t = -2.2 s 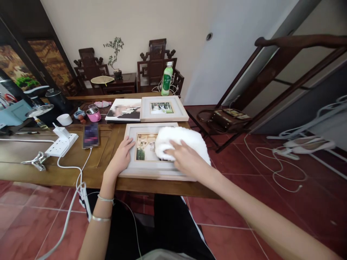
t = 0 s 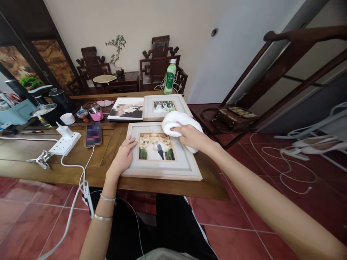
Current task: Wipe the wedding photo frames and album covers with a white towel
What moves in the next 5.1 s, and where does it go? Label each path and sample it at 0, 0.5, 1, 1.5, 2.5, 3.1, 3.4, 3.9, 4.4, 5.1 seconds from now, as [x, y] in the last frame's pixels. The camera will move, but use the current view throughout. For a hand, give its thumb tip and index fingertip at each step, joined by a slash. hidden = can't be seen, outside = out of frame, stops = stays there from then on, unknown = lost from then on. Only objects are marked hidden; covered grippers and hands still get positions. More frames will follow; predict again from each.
white towel: [182, 127] [199, 168] [160, 164] [195, 166] [178, 165] [150, 138] [159, 149] [140, 127] [153, 123] [188, 117]
left hand: [130, 150]/[139, 142] [131, 150]/[139, 142] [130, 150]/[139, 142] [130, 150]/[139, 142] [133, 145]/[138, 139] [128, 141]/[132, 133] [132, 145]/[136, 138] [130, 153]/[142, 152] [129, 153]/[141, 154] [131, 149]/[139, 145]
right hand: [184, 137]/[169, 132] [214, 191]/[183, 185] [155, 184]/[142, 182] [193, 187]/[173, 184] [171, 187]/[159, 188] [145, 156]/[137, 153] [166, 164]/[148, 166] [138, 139]/[129, 140] [152, 135]/[144, 136] [202, 131]/[186, 127]

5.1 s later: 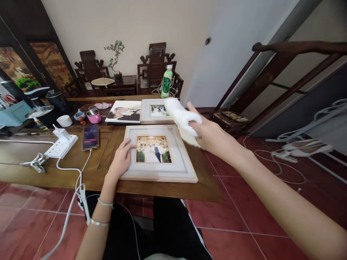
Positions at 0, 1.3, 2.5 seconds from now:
white towel: [183, 121] [151, 139] [185, 152]
left hand: [128, 152]/[136, 148] [130, 152]/[133, 139] [130, 151]/[132, 138]
right hand: [196, 135]/[181, 131] [151, 156]/[137, 154] [189, 172]/[168, 172]

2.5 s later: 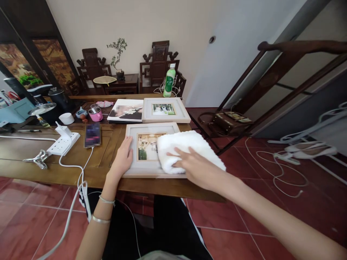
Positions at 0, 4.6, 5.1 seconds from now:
white towel: [187, 152] [206, 168] [206, 168]
pale wooden frame with golden-toned wedding photo: [155, 148] [164, 111] [163, 109]
right hand: [191, 171]/[169, 171] [181, 118]/[182, 114] [186, 119]/[188, 111]

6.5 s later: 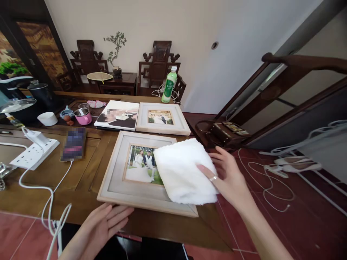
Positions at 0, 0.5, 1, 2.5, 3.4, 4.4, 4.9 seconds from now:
white towel: [185, 171] [187, 171] [186, 155] [174, 142] [178, 142] [177, 135] [188, 195]
left hand: [112, 204]/[124, 204] [113, 171]/[110, 163] [118, 161]/[125, 148] [117, 161]/[127, 153] stops
right hand: [200, 166]/[211, 149] [179, 199]/[183, 201] [199, 177]/[181, 167] [173, 157]/[158, 148] [174, 156]/[162, 144] [182, 151]/[163, 140] [190, 226]/[159, 209]

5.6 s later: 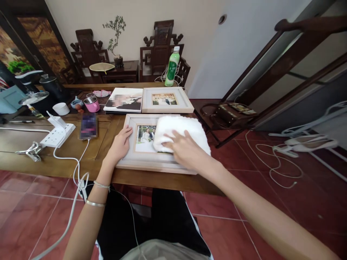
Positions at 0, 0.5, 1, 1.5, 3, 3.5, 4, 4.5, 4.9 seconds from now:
white towel: [182, 134] [174, 133] [175, 142] [152, 149] [158, 158] [185, 138] [191, 153] [166, 113] [157, 114]
right hand: [178, 151]/[161, 145] [173, 149]/[156, 138] [176, 159]/[155, 154] [153, 165]/[135, 161] [151, 180]/[142, 179] [193, 157]/[176, 155] [201, 177]/[178, 173] [165, 127]/[151, 121] [155, 127]/[144, 127]

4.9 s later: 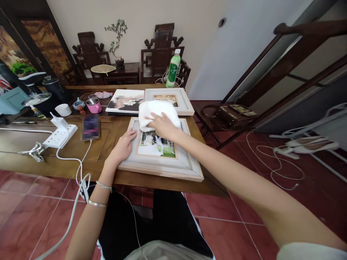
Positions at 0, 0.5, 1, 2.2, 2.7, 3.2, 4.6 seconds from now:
white towel: [159, 116] [195, 138] [187, 123] [184, 158] [176, 119] [178, 160] [167, 115]
right hand: [157, 128]/[146, 128] [197, 151]/[178, 149] [184, 136]/[170, 132] [188, 180]/[162, 176] [171, 133]/[159, 125] [185, 179]/[159, 180] [169, 125]/[151, 119]

